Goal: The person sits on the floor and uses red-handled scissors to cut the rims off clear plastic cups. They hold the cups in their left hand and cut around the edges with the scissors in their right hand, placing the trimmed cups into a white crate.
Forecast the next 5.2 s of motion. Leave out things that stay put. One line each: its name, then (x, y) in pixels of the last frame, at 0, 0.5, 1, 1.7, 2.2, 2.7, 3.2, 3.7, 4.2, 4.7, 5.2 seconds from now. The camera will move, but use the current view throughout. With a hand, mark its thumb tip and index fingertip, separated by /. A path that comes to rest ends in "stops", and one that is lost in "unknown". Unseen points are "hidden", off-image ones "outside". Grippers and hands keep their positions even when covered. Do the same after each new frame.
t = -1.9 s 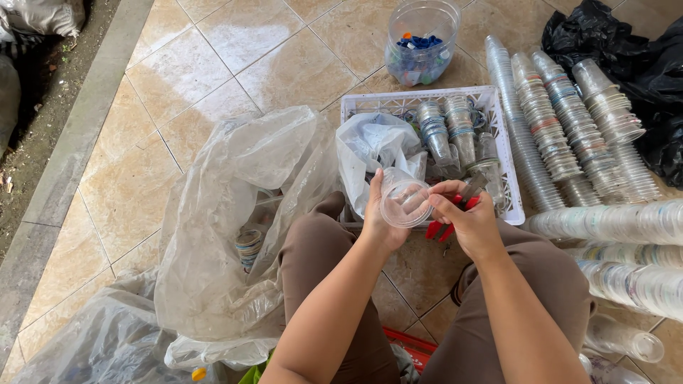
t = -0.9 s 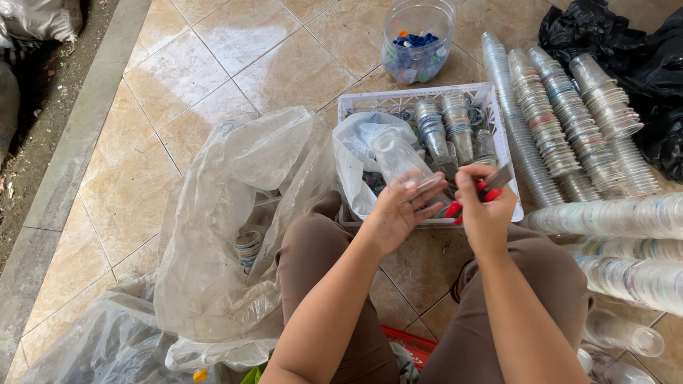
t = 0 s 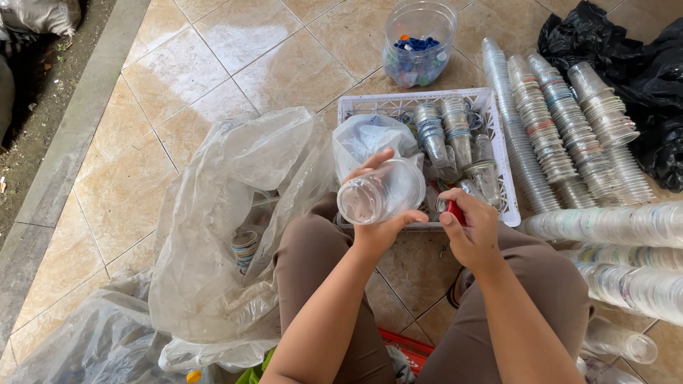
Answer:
clear plastic cup: (381, 193) (395, 203) (388, 192) (389, 191) (384, 188) (383, 183) (381, 181) (386, 183) (389, 185) (401, 188) (405, 195)
left hand: (430, 218)/(374, 174) (441, 231)/(386, 182) (422, 225)/(377, 166) (416, 220)/(392, 170) (407, 215)/(384, 165) (414, 205)/(382, 162) (402, 200)/(378, 155) (412, 205)/(387, 156) (408, 213)/(392, 159) (409, 219)/(396, 161) (408, 230)/(406, 174)
right hand: (443, 210)/(437, 198) (440, 212)/(437, 203) (435, 214)/(432, 206) (430, 213)/(433, 198) (432, 216)/(432, 204) (430, 215)/(431, 204) (433, 211)/(436, 201) (437, 219)/(437, 208) (440, 215)/(439, 205) (446, 212)/(444, 204) (452, 212)/(447, 204)

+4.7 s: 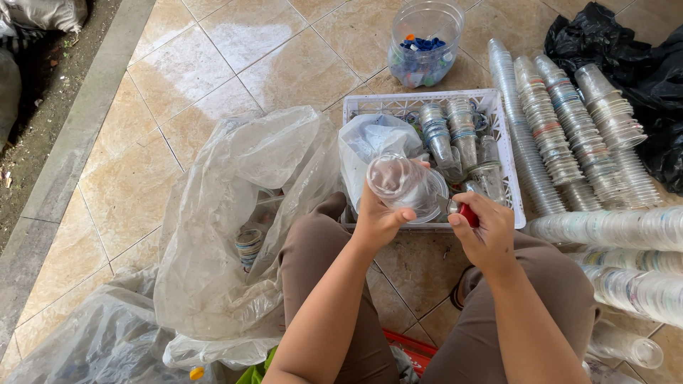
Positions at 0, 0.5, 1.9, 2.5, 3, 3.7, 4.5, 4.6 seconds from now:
left hand: (415, 219)/(401, 160) (413, 229)/(412, 173) (445, 226)/(415, 156) (446, 228)/(422, 161) (444, 228)/(426, 167) (438, 222)/(419, 162) (447, 227)/(427, 166) (446, 227)/(427, 166)
right hand: (451, 211)/(449, 204) (458, 212)/(452, 204) (462, 221)/(453, 213) (460, 217)/(452, 207) (458, 215)/(450, 206) (450, 219)/(445, 209) (460, 223)/(452, 213) (457, 221)/(451, 210)

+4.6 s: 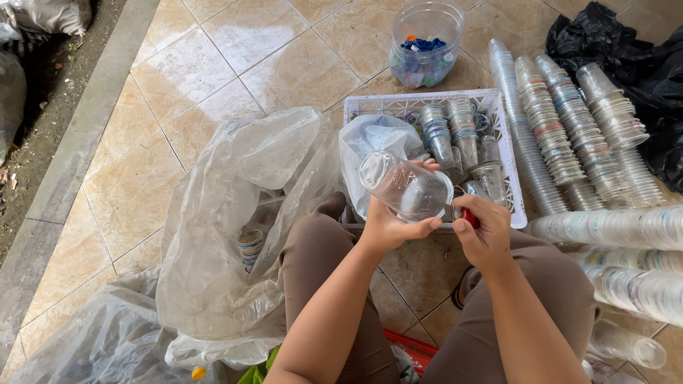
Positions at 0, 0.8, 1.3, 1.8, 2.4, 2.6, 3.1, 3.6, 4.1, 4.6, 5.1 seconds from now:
red-handled cutting tool: (466, 215) (477, 206) (452, 202) (440, 195) (433, 203) (460, 202) (555, 236) outside outside outside (488, 205)
clear plastic cup: (406, 187) (402, 192) (392, 209) (359, 215) (359, 203) (403, 202) (485, 208) outside outside hidden hidden
left hand: (444, 226)/(424, 165) (437, 232)/(423, 168) (413, 228)/(391, 176) (376, 244)/(363, 197) (373, 202)/(345, 185) (407, 240)/(382, 190) (455, 234)/(436, 170) (446, 219)/(437, 175) (440, 214)/(443, 192) (433, 211)/(435, 189) (395, 193)/(396, 176)
right hand: (455, 220)/(449, 209) (476, 208)/(459, 201) (422, 196)/(427, 214) (441, 157)/(438, 156) (427, 177)/(408, 167) (425, 198)/(433, 170) (501, 219)/(531, 196) outside outside outside (465, 197)/(466, 208)

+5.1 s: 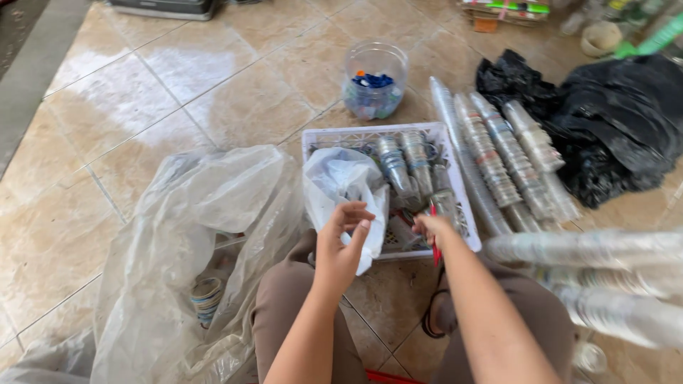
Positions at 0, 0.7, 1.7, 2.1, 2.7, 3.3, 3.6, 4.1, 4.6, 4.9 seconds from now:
red-handled cutting tool: (434, 226) (442, 195) (422, 241) (422, 232) (435, 227) (425, 230) (428, 227) (433, 225) (434, 229) (428, 233)
clear plastic cup with blue label remnant: (403, 230) (433, 195) (431, 270) (447, 249) (445, 251) (429, 254) (433, 252) (436, 247) (424, 252) (414, 252)
clear ribbed plastic cup: (407, 234) (434, 199) (426, 267) (438, 247) (432, 247) (419, 247) (423, 245) (425, 240) (414, 243) (404, 243)
left hand: (366, 223)/(366, 207) (355, 235)/(358, 216) (399, 282)/(384, 228) (409, 256)/(384, 210) (416, 256)/(389, 213) (405, 255)/(380, 218) (409, 253)/(385, 217) (419, 251)/(391, 216) (415, 257)/(389, 214) (413, 257)/(382, 217)
right hand: (415, 219)/(415, 230) (436, 204)/(442, 207) (391, 255)/(393, 234) (403, 229)/(403, 227) (412, 225)/(422, 223) (412, 225)/(419, 231) (417, 222)/(421, 230) (424, 222)/(428, 229) (413, 226)/(422, 234) (401, 240)/(406, 228)

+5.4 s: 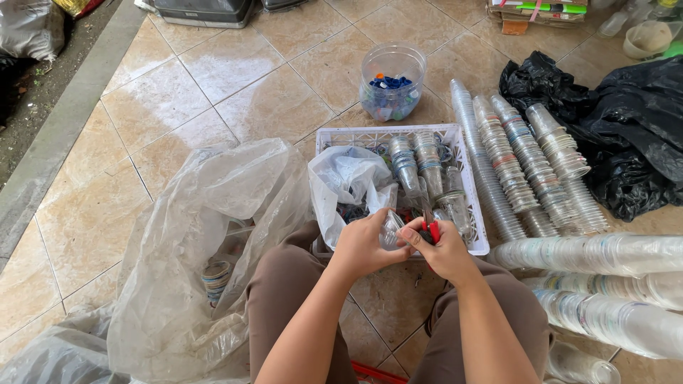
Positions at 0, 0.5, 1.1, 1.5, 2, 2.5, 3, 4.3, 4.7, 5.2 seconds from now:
red-handled cutting tool: (432, 229) (430, 230) (450, 226) (456, 227) (459, 217) (447, 213) (425, 226) (448, 230) stops
clear plastic cup with blue label remnant: (388, 229) (389, 226) (411, 229) (415, 230) (375, 222) (381, 229) (395, 230) (400, 224) (397, 211) (395, 199)
clear ribbed plastic cup: (392, 230) (392, 227) (415, 230) (421, 231) (424, 235) (423, 238) (448, 224) stops
left hand: (411, 254)/(391, 213) (411, 238)/(389, 207) (424, 250)/(401, 213) (428, 253)/(404, 218) (392, 237)/(362, 201) (399, 247)/(370, 204) (406, 253)/(391, 200) (387, 217)/(387, 205) (378, 216)/(384, 199) (371, 206)/(365, 194)
right hand: (404, 229)/(400, 239) (406, 221)/(401, 230) (428, 220)/(423, 231) (433, 222)/(430, 231) (447, 216)/(453, 228) (445, 215)/(445, 219) (400, 232)/(402, 222) (424, 216)/(424, 213) stops

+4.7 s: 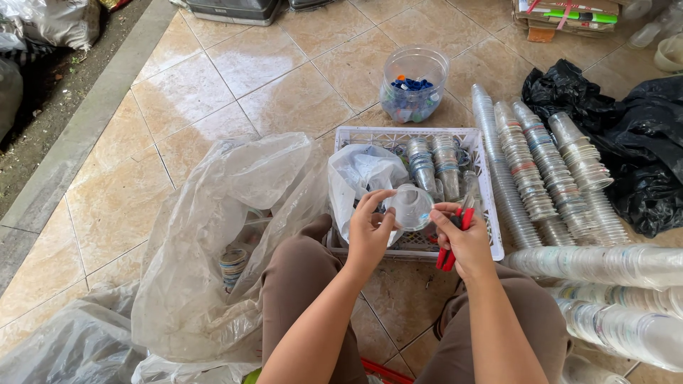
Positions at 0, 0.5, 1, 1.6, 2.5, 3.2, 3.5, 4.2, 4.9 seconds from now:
red-handled cutting tool: (459, 228) (458, 228) (451, 230) (431, 232) (422, 224) stops
clear plastic cup with blue label remnant: (409, 207) (407, 195) (390, 200) (392, 203) (377, 199) (377, 201) (381, 203) stops
left hand: (389, 210)/(396, 195) (383, 200)/(377, 190) (380, 194)/(384, 194) (377, 194)/(386, 203) (373, 191)/(366, 192) (365, 190)/(370, 192) (367, 192)/(375, 199) (371, 189)/(372, 190) (371, 195)/(386, 197)
right hand: (435, 214)/(438, 208) (437, 212)/(437, 210) (420, 232)/(420, 216) (410, 232)/(408, 230) (415, 221)/(416, 236) (412, 221)/(424, 249) (412, 220)/(422, 251) (416, 217)/(429, 243) (412, 221)/(421, 241)

